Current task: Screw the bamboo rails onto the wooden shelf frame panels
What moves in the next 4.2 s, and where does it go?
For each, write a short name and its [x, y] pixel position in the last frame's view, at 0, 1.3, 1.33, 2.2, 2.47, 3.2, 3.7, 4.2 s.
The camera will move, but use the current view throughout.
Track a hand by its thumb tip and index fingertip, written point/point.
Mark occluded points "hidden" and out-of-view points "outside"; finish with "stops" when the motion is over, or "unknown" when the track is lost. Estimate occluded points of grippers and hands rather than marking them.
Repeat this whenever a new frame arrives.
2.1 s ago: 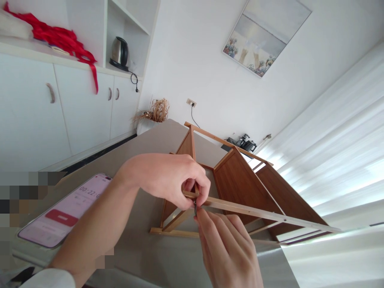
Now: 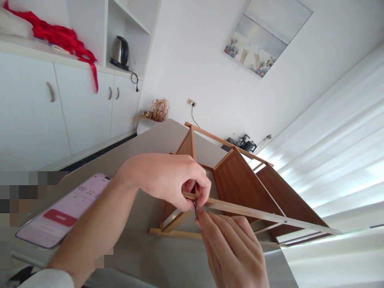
right hand: [204, 226]/[200, 217] [198, 223]/[194, 221] [198, 224]/[195, 221] [215, 232]/[203, 219] [214, 234]/[202, 218] [199, 224]/[196, 222] [214, 232]/[202, 215] [216, 236]/[201, 216]

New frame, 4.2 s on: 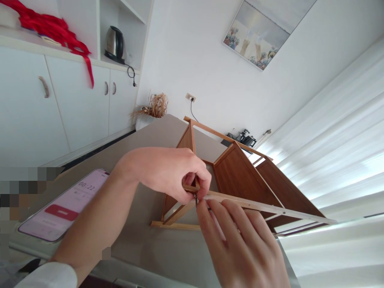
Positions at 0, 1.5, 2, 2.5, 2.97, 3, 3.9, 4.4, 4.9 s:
left hand: [189, 198]/[197, 203] [188, 199]/[199, 203] [189, 198]/[196, 202] [189, 198]/[200, 192] [188, 198]/[196, 188] [188, 198]/[196, 189] [187, 197]/[193, 192] stops
right hand: [216, 227]/[202, 209] [220, 229]/[203, 207] [211, 220]/[200, 210] [208, 221]/[201, 209] [218, 225]/[204, 206] [218, 224]/[204, 205] [206, 222]/[200, 210] [196, 214]/[194, 211] [199, 214]/[197, 210]

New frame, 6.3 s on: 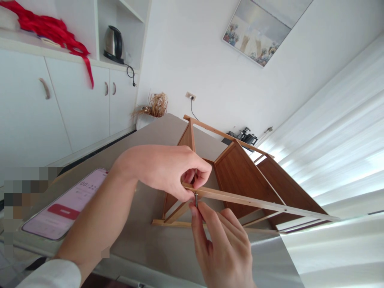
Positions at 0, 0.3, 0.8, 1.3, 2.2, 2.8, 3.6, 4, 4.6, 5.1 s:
right hand: [196, 211]/[194, 208] [195, 214]/[195, 211] [208, 222]/[202, 207] [210, 226]/[203, 208] [200, 219]/[197, 208] [214, 222]/[204, 206] [211, 226]/[203, 206] [201, 213]/[197, 210] [211, 221]/[198, 210] [209, 213]/[199, 206]

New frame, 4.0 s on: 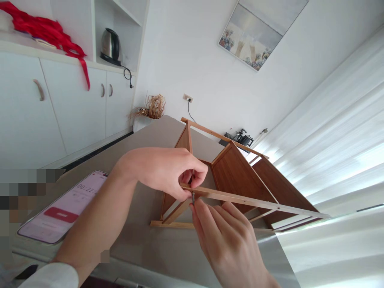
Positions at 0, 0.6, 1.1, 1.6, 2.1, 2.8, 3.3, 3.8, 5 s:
right hand: [199, 212]/[195, 209] [208, 219]/[196, 208] [206, 212]/[196, 205] [202, 211]/[194, 208] [193, 213]/[187, 210] [204, 210]/[194, 206] [195, 212]/[189, 211] [203, 213]/[194, 202] [214, 211]/[198, 201]

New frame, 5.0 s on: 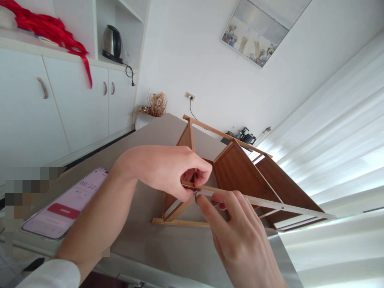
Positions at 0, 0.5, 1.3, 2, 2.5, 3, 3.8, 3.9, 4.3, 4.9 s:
left hand: [187, 194]/[192, 188] [188, 195]/[191, 188] [187, 194]/[192, 188] [187, 193]/[195, 195] [186, 194]/[195, 197] [187, 194]/[196, 194] [186, 195]/[193, 188] stops
right hand: [216, 211]/[200, 200] [221, 208]/[200, 202] [202, 212]/[195, 210] [216, 211]/[199, 201] [210, 211]/[197, 206] [217, 210]/[201, 199] [218, 215]/[200, 200] [215, 214]/[199, 201] [213, 213]/[200, 207] [220, 214]/[203, 203]

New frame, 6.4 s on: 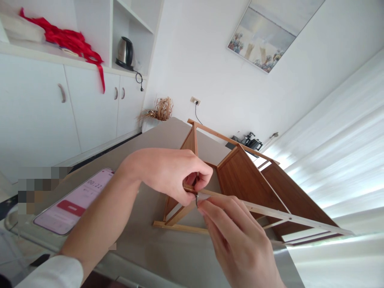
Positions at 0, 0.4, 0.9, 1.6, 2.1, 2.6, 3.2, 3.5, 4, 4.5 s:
right hand: [213, 214]/[200, 209] [206, 213]/[201, 209] [208, 218]/[200, 210] [212, 217]/[204, 207] [211, 214]/[202, 206] [205, 215]/[202, 210] [205, 218]/[197, 211] [206, 217]/[199, 208] [209, 217]/[201, 207] [208, 213]/[200, 206]

